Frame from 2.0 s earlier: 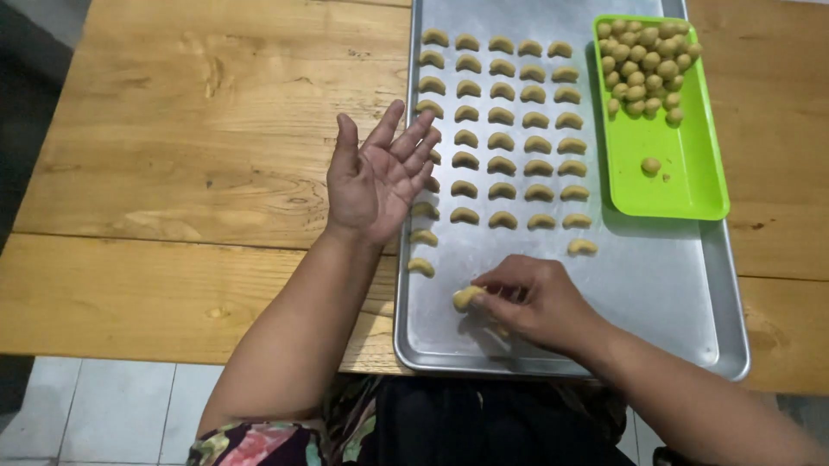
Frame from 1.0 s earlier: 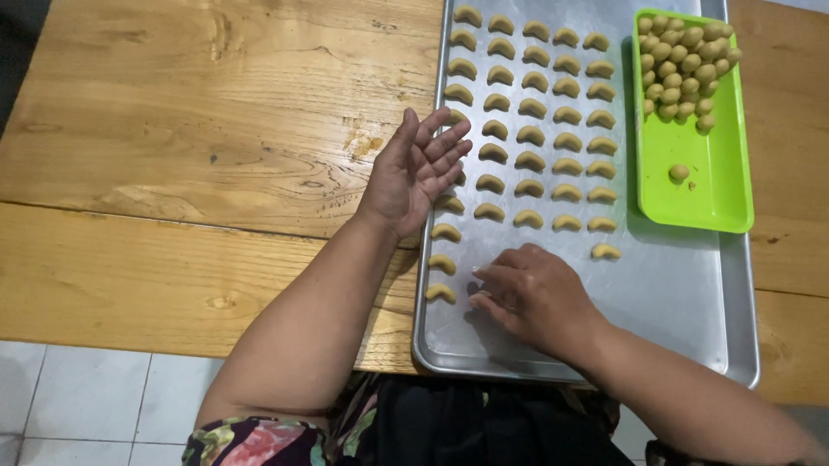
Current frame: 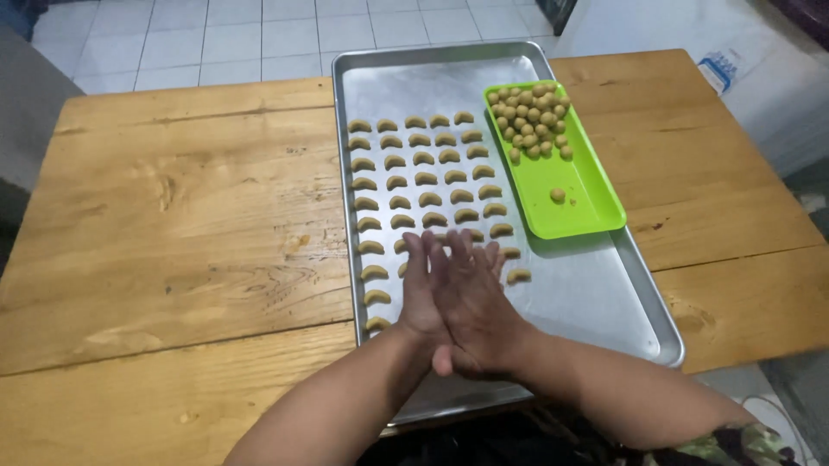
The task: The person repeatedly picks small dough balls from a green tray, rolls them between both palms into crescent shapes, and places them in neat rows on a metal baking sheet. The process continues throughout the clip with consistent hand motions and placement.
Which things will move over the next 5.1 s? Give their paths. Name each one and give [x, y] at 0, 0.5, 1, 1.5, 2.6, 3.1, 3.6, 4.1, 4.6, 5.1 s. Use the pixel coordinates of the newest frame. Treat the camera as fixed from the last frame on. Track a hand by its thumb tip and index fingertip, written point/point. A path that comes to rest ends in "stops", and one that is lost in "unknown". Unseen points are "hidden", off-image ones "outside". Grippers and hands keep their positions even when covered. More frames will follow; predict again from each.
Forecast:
left hand: [413, 223]/[471, 229] [420, 248]/[502, 227] [426, 254]/[476, 252] [412, 246]/[517, 238] [422, 254]/[518, 258] [420, 261]/[491, 226] [421, 266]/[480, 232] [415, 252]/[495, 219] [394, 254]/[466, 237] [432, 262]/[441, 234]
right hand: [429, 372]/[428, 247] [457, 300]/[489, 207] [434, 395]/[451, 264] [442, 344]/[478, 240] [448, 350]/[486, 244] [456, 290]/[511, 208] [468, 289]/[505, 203] [478, 308]/[495, 203] [457, 310]/[456, 290] [458, 308]/[450, 299]

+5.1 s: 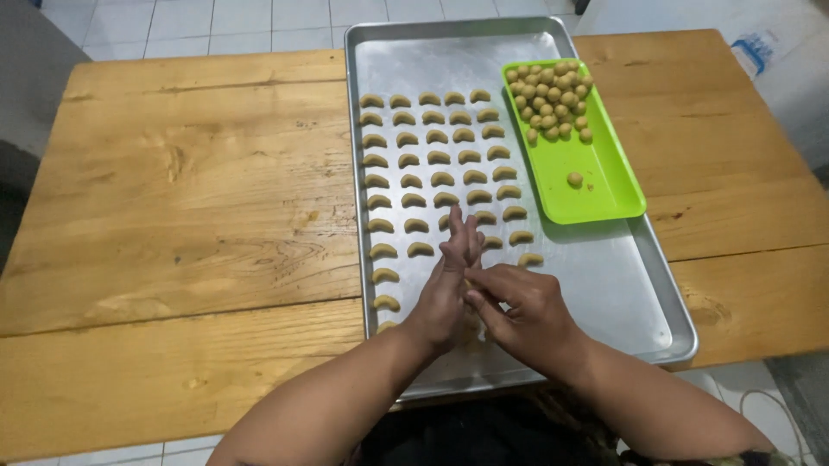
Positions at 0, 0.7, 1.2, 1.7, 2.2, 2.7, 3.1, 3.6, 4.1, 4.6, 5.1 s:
left hand: [443, 238]/[453, 210] [415, 240]/[429, 203] [297, 182]/[345, 175] [322, 186]/[361, 182] [325, 188]/[363, 182] [330, 186]/[366, 182] [358, 185]/[393, 178] [406, 164]/[470, 172] [410, 195]/[477, 170] [433, 209]/[517, 195] [406, 186]/[495, 173]
right hand: [468, 286]/[459, 276] [435, 300]/[430, 295] [407, 364]/[402, 347] [409, 373]/[403, 344] [405, 374]/[394, 347] [477, 302]/[461, 287] [481, 281]/[480, 265] [427, 230]/[418, 179] [433, 255]/[459, 189] [442, 225]/[483, 157] [439, 327]/[446, 203]

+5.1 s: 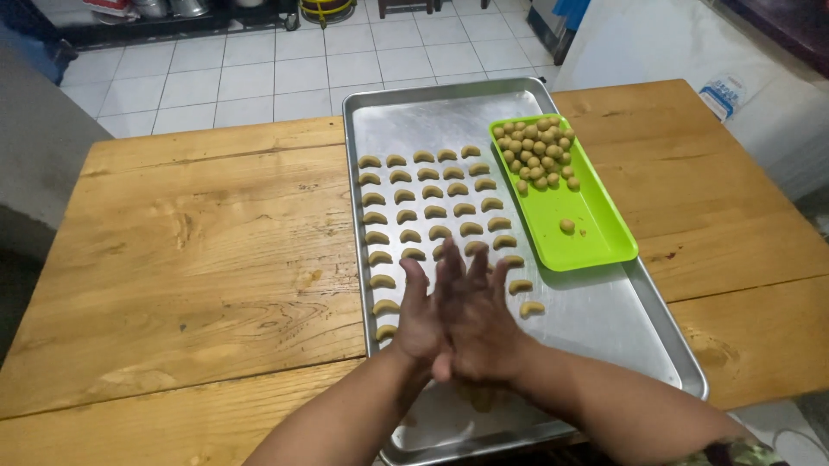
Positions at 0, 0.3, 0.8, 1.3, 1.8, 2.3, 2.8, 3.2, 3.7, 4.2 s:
small dough piece: hidden hidden hidden hidden hidden hidden hidden [446, 307] [443, 306] [431, 321]
left hand: [398, 252]/[482, 234] [390, 260]/[483, 237] [391, 257]/[494, 229] [399, 259]/[477, 239] [390, 285]/[484, 238] [395, 267]/[474, 239] [395, 302]/[483, 234] [378, 263]/[450, 244] [415, 258]/[437, 218] [337, 216]/[389, 199]
right hand: [437, 388]/[437, 265] [430, 413]/[429, 271] [443, 297]/[483, 211] [427, 378]/[440, 255] [442, 359]/[463, 240] [437, 345]/[463, 234] [436, 360]/[454, 241] [455, 311]/[463, 262] [441, 314]/[439, 299] [435, 323]/[432, 309]

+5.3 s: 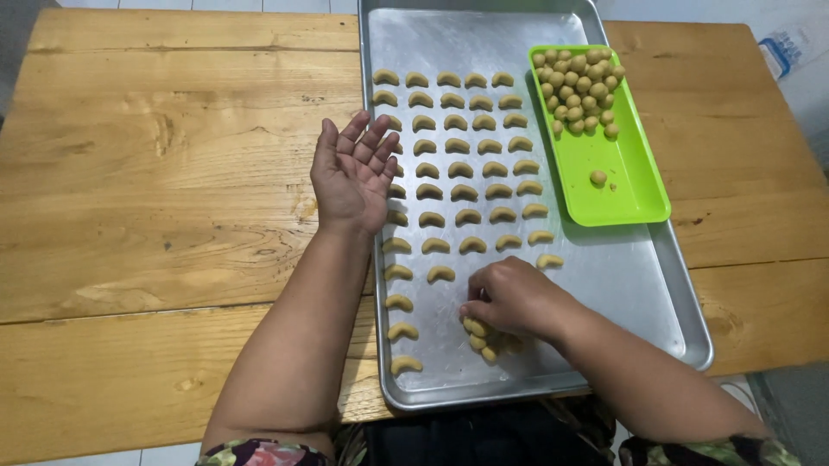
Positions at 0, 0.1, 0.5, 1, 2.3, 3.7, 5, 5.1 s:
small dough piece: hidden hidden [497, 273] hidden hidden hidden hidden [462, 273]
left hand: [325, 121]/[364, 115] [335, 120]/[376, 115] [478, 186]/[507, 196] [409, 190]/[502, 189] [473, 349]/[489, 225] [462, 240]/[532, 167] [395, 229]/[499, 203] [381, 219]/[478, 197]
right hand: [465, 310]/[474, 306] [470, 307]/[478, 303] [484, 263]/[486, 257] [457, 379]/[441, 243] [472, 324]/[527, 199] [461, 213]/[533, 160] [475, 285]/[514, 157] [527, 302]/[518, 151]

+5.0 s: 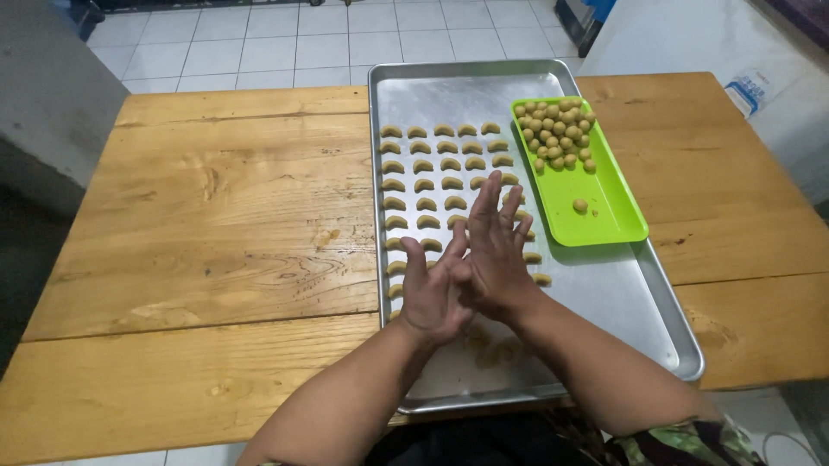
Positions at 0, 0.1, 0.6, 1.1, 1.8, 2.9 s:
small dough piece: hidden [452, 282] [454, 285] [446, 295] [438, 318] [445, 313]
left hand: [391, 241]/[478, 219] [382, 237]/[464, 217] [402, 230]/[436, 202] [364, 205]/[399, 179] [339, 189]/[377, 184] [415, 211]/[449, 211]
right hand: [455, 281]/[487, 182] [491, 286]/[489, 176] [456, 292]/[454, 277] [448, 299]/[449, 285] [443, 319]/[445, 311] [469, 293]/[472, 275]

